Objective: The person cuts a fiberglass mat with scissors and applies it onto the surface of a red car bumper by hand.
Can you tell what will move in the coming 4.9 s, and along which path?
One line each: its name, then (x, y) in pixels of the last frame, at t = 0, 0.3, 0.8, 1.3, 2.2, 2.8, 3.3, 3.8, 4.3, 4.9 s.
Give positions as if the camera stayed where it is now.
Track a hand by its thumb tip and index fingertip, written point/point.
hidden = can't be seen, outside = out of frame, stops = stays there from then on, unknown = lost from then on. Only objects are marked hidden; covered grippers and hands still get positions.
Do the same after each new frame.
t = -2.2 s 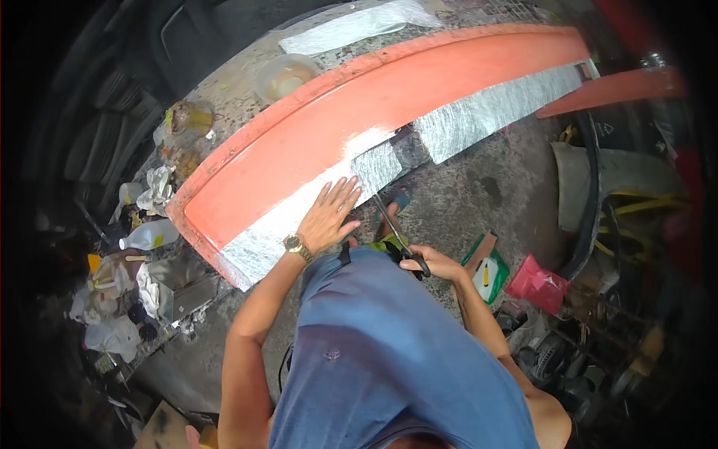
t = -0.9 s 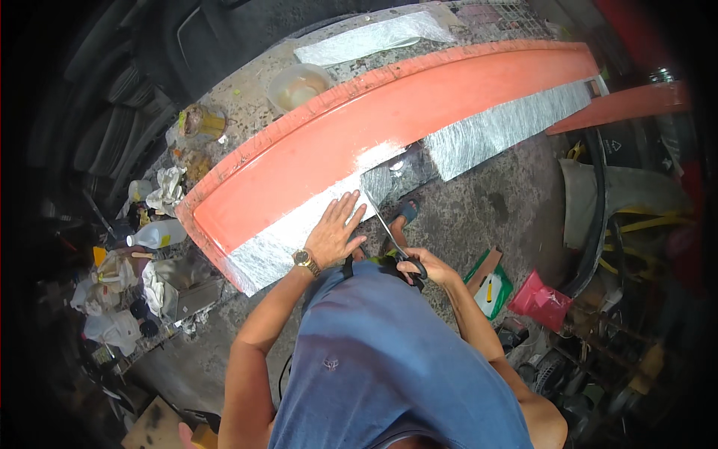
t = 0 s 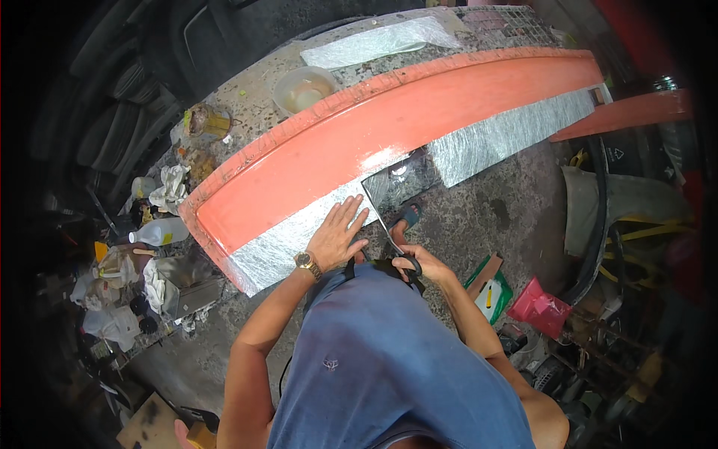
large black-handled scissors: (396, 246) (400, 243) (429, 246) (467, 224) (449, 165) (540, 154) (459, 132) (535, 200) (529, 240) (542, 245)
small square fiberglass mat piece: (393, 187) (393, 187) (393, 187) (393, 191) (462, 194) (440, 172) (460, 162) (483, 177) (537, 227) (551, 256)
right hand: (393, 260)/(398, 266) (407, 260)/(405, 269) (434, 272)/(439, 276) (476, 244)/(479, 244) (449, 194)/(450, 182) (531, 169)/(518, 175) (447, 145)/(441, 148) (538, 227)/(529, 219) (541, 268)/(538, 258) (554, 271)/(551, 262)

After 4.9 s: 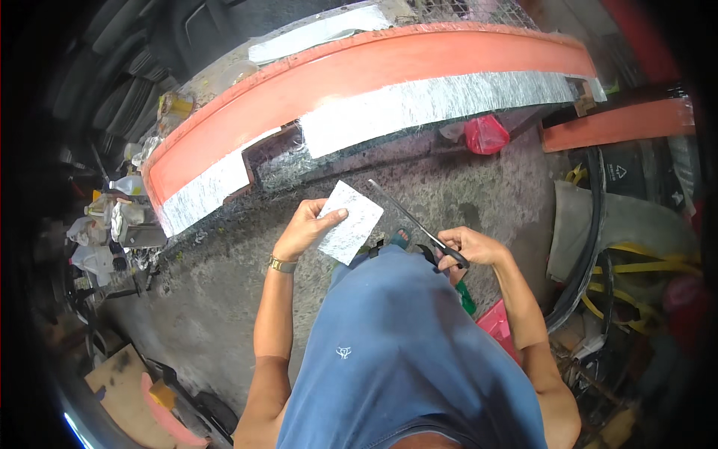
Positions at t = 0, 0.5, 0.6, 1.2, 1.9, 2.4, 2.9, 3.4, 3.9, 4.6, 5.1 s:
large black-handled scissors: (426, 232) (420, 237) (420, 236) (426, 234) (472, 254) (410, 140) (380, 104) (247, 168) (218, 190) (209, 196) (201, 215)
small square fiberglass mat piece: (348, 222) (357, 223) (357, 223) (360, 220) (311, 193) (306, 160) (299, 161) (266, 185) (233, 201) (234, 205) (224, 220)
left hand: (346, 213)/(348, 215) (358, 213)/(358, 217) (357, 212)/(358, 217) (361, 208)/(361, 214) (301, 182)/(305, 178) (294, 153)/(298, 151) (289, 155)/(294, 153) (254, 178)/(261, 174) (220, 196)/(229, 194) (221, 201)/(228, 196) (209, 216)/(218, 213)
right hand: (440, 270)/(443, 258) (431, 269)/(433, 257) (431, 269)/(433, 256) (430, 263)/(436, 254) (470, 277)/(475, 269) (415, 185)/(417, 159) (365, 111)/(382, 119) (293, 141)/(289, 140) (303, 141)/(292, 116) (273, 138)/(257, 124) (269, 141)/(252, 120)

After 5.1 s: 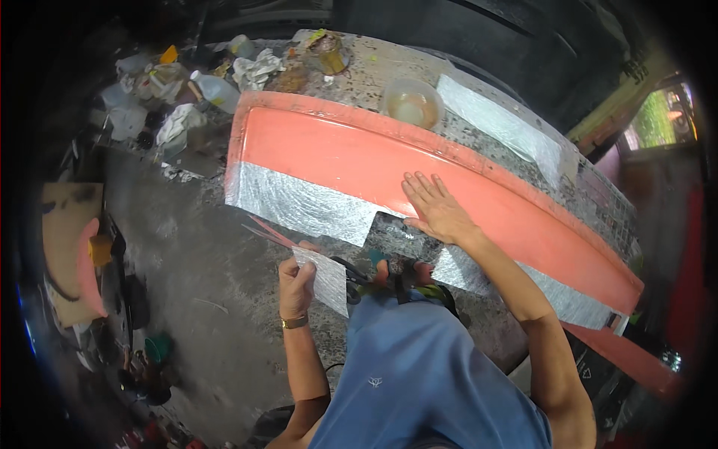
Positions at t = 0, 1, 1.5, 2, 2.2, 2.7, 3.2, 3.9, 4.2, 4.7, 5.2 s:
large black-handled scissors: (297, 249) (276, 285) (275, 286) (293, 250) (335, 235) (488, 259) (512, 274) (441, 268) stops
small square fiberglass mat piece: (323, 280) (302, 306) (299, 306) (325, 277) (358, 268) (403, 250) (413, 254) (416, 255) stops
left hand: (310, 265)/(317, 261) (279, 294)/(288, 288) (276, 294)/(285, 286) (306, 264)/(311, 254) (344, 250)/(350, 239) (405, 236)/(407, 233) (414, 239)/(413, 244) (409, 241)/(407, 241) (407, 243)/(406, 242) (413, 234)/(411, 237) (420, 224)/(415, 234)
right hand: (407, 220)/(406, 181) (382, 245)/(364, 212) (379, 249)/(362, 224) (368, 289)/(356, 274) (382, 288)/(377, 251) (498, 298)/(487, 254) (496, 273)/(482, 279) (453, 275)/(443, 243) stops

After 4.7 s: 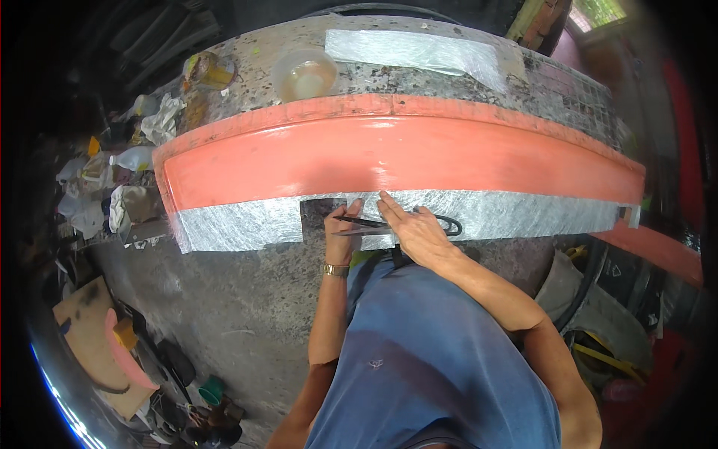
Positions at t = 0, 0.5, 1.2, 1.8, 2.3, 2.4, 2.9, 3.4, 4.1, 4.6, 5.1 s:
large black-handled scissors: (392, 228) (392, 225) (397, 217) (498, 254) (465, 243) (465, 235) (464, 219) (450, 202) (440, 199) (438, 200) (418, 198)
left hand: (355, 205)/(356, 208) (359, 192)/(359, 203) (346, 202)/(350, 207) (392, 221)/(387, 191) (352, 222)/(341, 213) (360, 222)/(355, 216) (365, 219)/(371, 217) (368, 215)/(373, 215) stops
right hand: (408, 230)/(387, 204) (408, 231)/(387, 202) (414, 227)/(392, 199) (480, 255)/(468, 238) (476, 261)/(466, 255) (479, 264)/(469, 251) (492, 230)/(492, 235) (473, 215)/(472, 216) (463, 218)/(467, 209) (460, 214)/(469, 207) (438, 211)/(452, 201)

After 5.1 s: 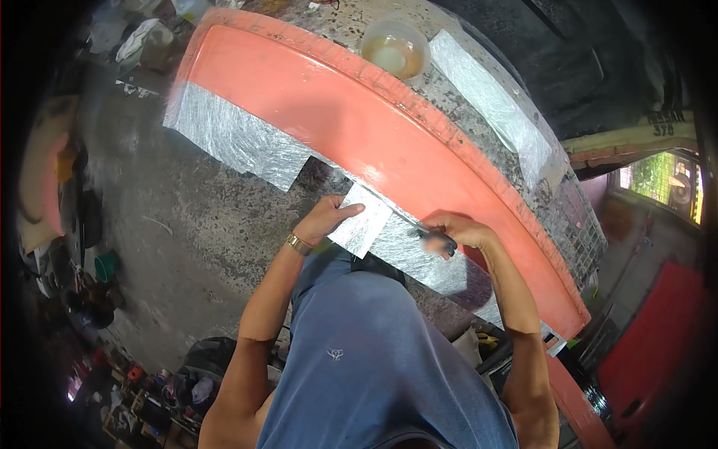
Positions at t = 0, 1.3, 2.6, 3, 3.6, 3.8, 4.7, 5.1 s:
large black-handled scissors: (413, 224) (409, 221) (522, 190) (566, 159) (356, 220) (291, 204) (194, 229) (239, 289)
small square fiberglass mat piece: (361, 221) (362, 220) (483, 174) (504, 128) stops
left hand: (362, 207)/(364, 212) (362, 209)/(365, 212) (340, 188)/(342, 182) (338, 192)/(350, 165) (367, 233)/(383, 204) (308, 186)/(330, 194) (186, 211)/(210, 200) (233, 279)/(248, 277)
right hand: (423, 248)/(438, 247) (417, 244)/(427, 243) (513, 199)/(504, 183) (535, 153)/(539, 162) (364, 269)/(377, 236) (364, 240)/(375, 213) (297, 118)/(303, 80) (325, 160)/(308, 125)

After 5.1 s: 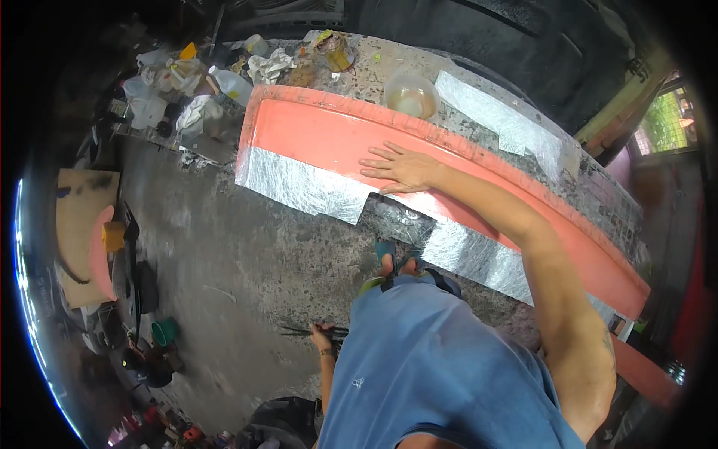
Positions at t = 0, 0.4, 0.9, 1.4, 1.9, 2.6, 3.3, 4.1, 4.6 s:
large black-handled scissors: (314, 332) (318, 339) (299, 302) (271, 258) (273, 258) (286, 290) (283, 275) (290, 295) (288, 289)
left hand: (308, 323)/(322, 321) (310, 329)/(325, 326) (294, 290)/(308, 291) (270, 245)/(282, 250) (273, 245)/(282, 250) (284, 278)/(293, 283) (283, 265)/(294, 269) (288, 285)/(300, 287) (285, 278)/(297, 281)
right hand: (383, 195)/(364, 170) (402, 179)/(395, 170) (375, 181)/(372, 175) (395, 202)/(401, 197) (385, 181)/(377, 173) (398, 225)/(402, 219) (363, 178)/(362, 171) (351, 170)/(349, 167) (383, 235)/(384, 230)

